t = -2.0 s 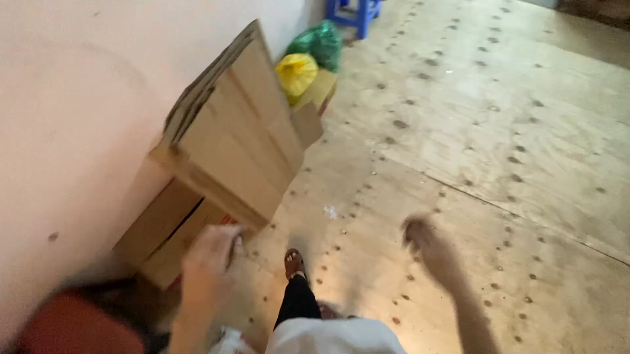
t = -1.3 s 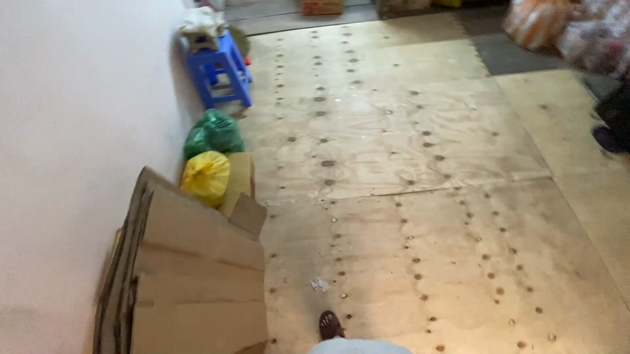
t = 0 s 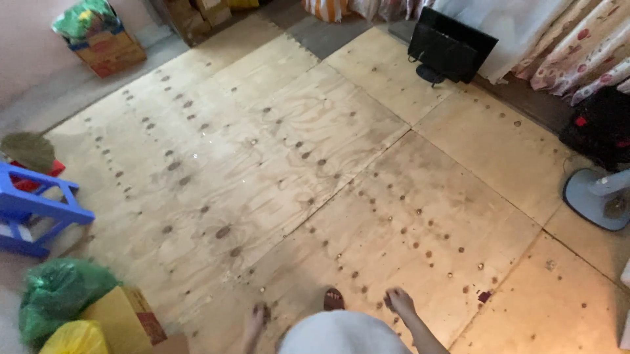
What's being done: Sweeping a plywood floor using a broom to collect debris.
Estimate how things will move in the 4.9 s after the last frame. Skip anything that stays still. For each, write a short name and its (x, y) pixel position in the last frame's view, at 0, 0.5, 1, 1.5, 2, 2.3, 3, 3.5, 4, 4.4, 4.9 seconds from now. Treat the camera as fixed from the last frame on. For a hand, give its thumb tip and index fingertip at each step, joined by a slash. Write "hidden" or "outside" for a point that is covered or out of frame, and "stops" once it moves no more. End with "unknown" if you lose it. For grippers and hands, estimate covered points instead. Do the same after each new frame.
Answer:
straw broom with red handle: (22, 148) (22, 148) (22, 148) (22, 148) (22, 148) (22, 148) (22, 148) (22, 148) (22, 148) outside outside
left hand: (264, 296)/(271, 305) (257, 298)/(263, 305) (227, 226)/(234, 230) (196, 215)/(206, 219) (136, 163)/(142, 163) (127, 159)/(141, 165) outside/(6, 130) outside outside outside outside

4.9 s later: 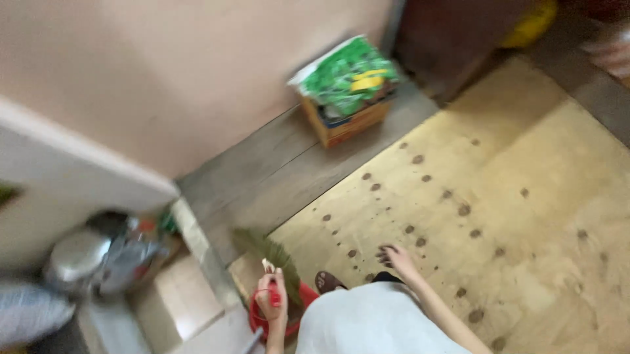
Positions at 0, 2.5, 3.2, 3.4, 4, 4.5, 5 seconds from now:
straw broom with red handle: (270, 269) outside outside outside outside outside outside
left hand: (277, 272)/(278, 278) outside unknown
right hand: (385, 247)/(378, 249) outside outside outside outside outside outside

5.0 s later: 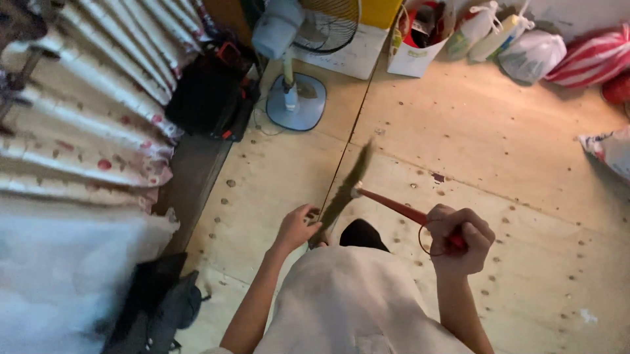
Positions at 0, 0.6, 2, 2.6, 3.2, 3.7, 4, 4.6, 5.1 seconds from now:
straw broom with red handle: (358, 190) (387, 45) (433, 16) (415, 25) (492, 122) (453, 76) (448, 126) (535, 186) (495, 42)
left hand: (322, 224)/(320, 209) (407, 96)/(404, 95) (412, 80)/(418, 80) (402, 91)/(411, 87) (445, 163)/(446, 161) (416, 139)/(418, 141) (409, 181)/(416, 183) (465, 205)/(462, 205) (458, 109)/(458, 109)
right hand: (465, 227)/(446, 236) (461, 23)/(452, 49) (424, 25)/(419, 15) (440, 47)/(438, 40) (480, 102)/(488, 97) (463, 132)/(464, 121) (463, 172)/(466, 163) (492, 151)/(493, 144) (499, 84)/(500, 76)

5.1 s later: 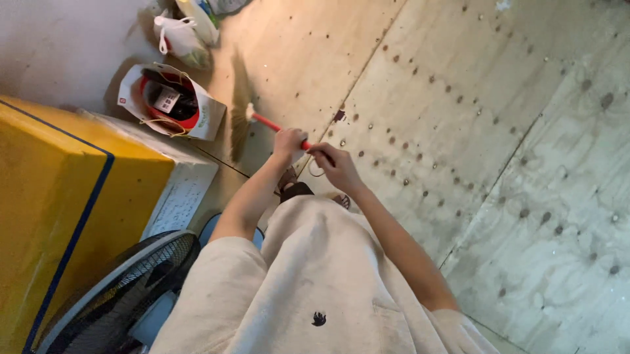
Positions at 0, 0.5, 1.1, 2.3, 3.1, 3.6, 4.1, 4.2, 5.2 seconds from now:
straw broom with red handle: (251, 113) (308, 119) (286, 57) (283, 34) outside outside outside outside outside
left hand: (306, 143)/(305, 141) (356, 157)/(359, 145) (329, 112)/(331, 109) (311, 101)/(325, 93) (262, 37)/(257, 27) (356, 16)/(354, 4) outside outside (322, 5)/outside
right hand: (318, 154)/(309, 151) (362, 134)/(356, 129) (292, 95)/(279, 89) (248, 79)/(235, 69) (241, 7)/outside outside outside outside outside

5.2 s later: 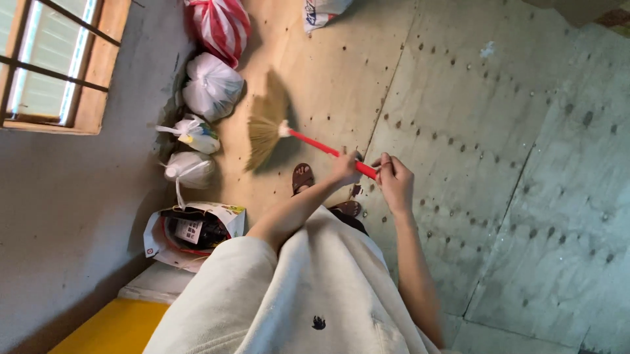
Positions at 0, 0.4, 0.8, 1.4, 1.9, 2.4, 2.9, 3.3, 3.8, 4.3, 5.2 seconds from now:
straw broom with red handle: (285, 130) (385, 124) (376, 87) (305, 54) (327, 58) (471, 38) outside outside outside outside outside
left hand: (360, 170)/(362, 158) (389, 152)/(400, 134) (389, 126)/(397, 110) (354, 95)/(359, 80) (372, 101)/(369, 88) (467, 92)/(459, 93) (532, 60)/(526, 55) (475, 21)/(481, 20) (481, 43)/(483, 40) (527, 22)/(527, 26) (486, 48)/(487, 47)
right hand: (383, 155)/(373, 167) (360, 144)/(358, 155) (377, 132)/(371, 151) (376, 51)/(370, 65) (414, 56)/(407, 68) (548, 29)/(528, 46) outside/(590, 6) outside outside outside outside

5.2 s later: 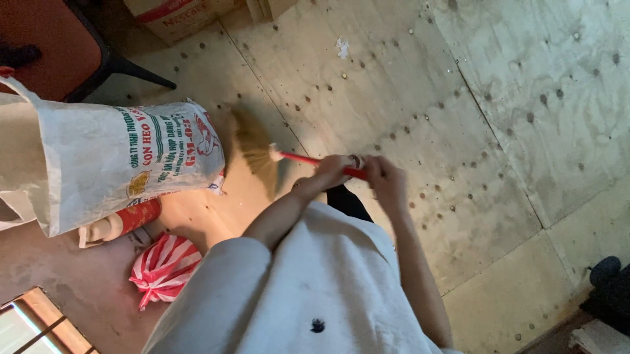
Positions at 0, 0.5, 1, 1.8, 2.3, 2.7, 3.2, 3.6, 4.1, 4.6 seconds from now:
straw broom with red handle: (276, 152) (444, 66) (344, 114) (478, 29) outside (170, 8) outside outside outside outside
left hand: (351, 176)/(350, 169) (443, 128)/(440, 126) (390, 130)/(388, 131) (443, 90)/(449, 92) (387, 27)/(389, 27) (265, 36)/(273, 24) (273, 53)/(276, 54) (310, 36)/(307, 41) (347, 2)/(349, 5) (269, 29)/(274, 29)
right hand: (368, 159)/(366, 172) (430, 129)/(434, 143) (447, 97)/(438, 98) (434, 87)/(432, 94) (394, 12)/(386, 25) outside outside/(271, 11) outside outside outside

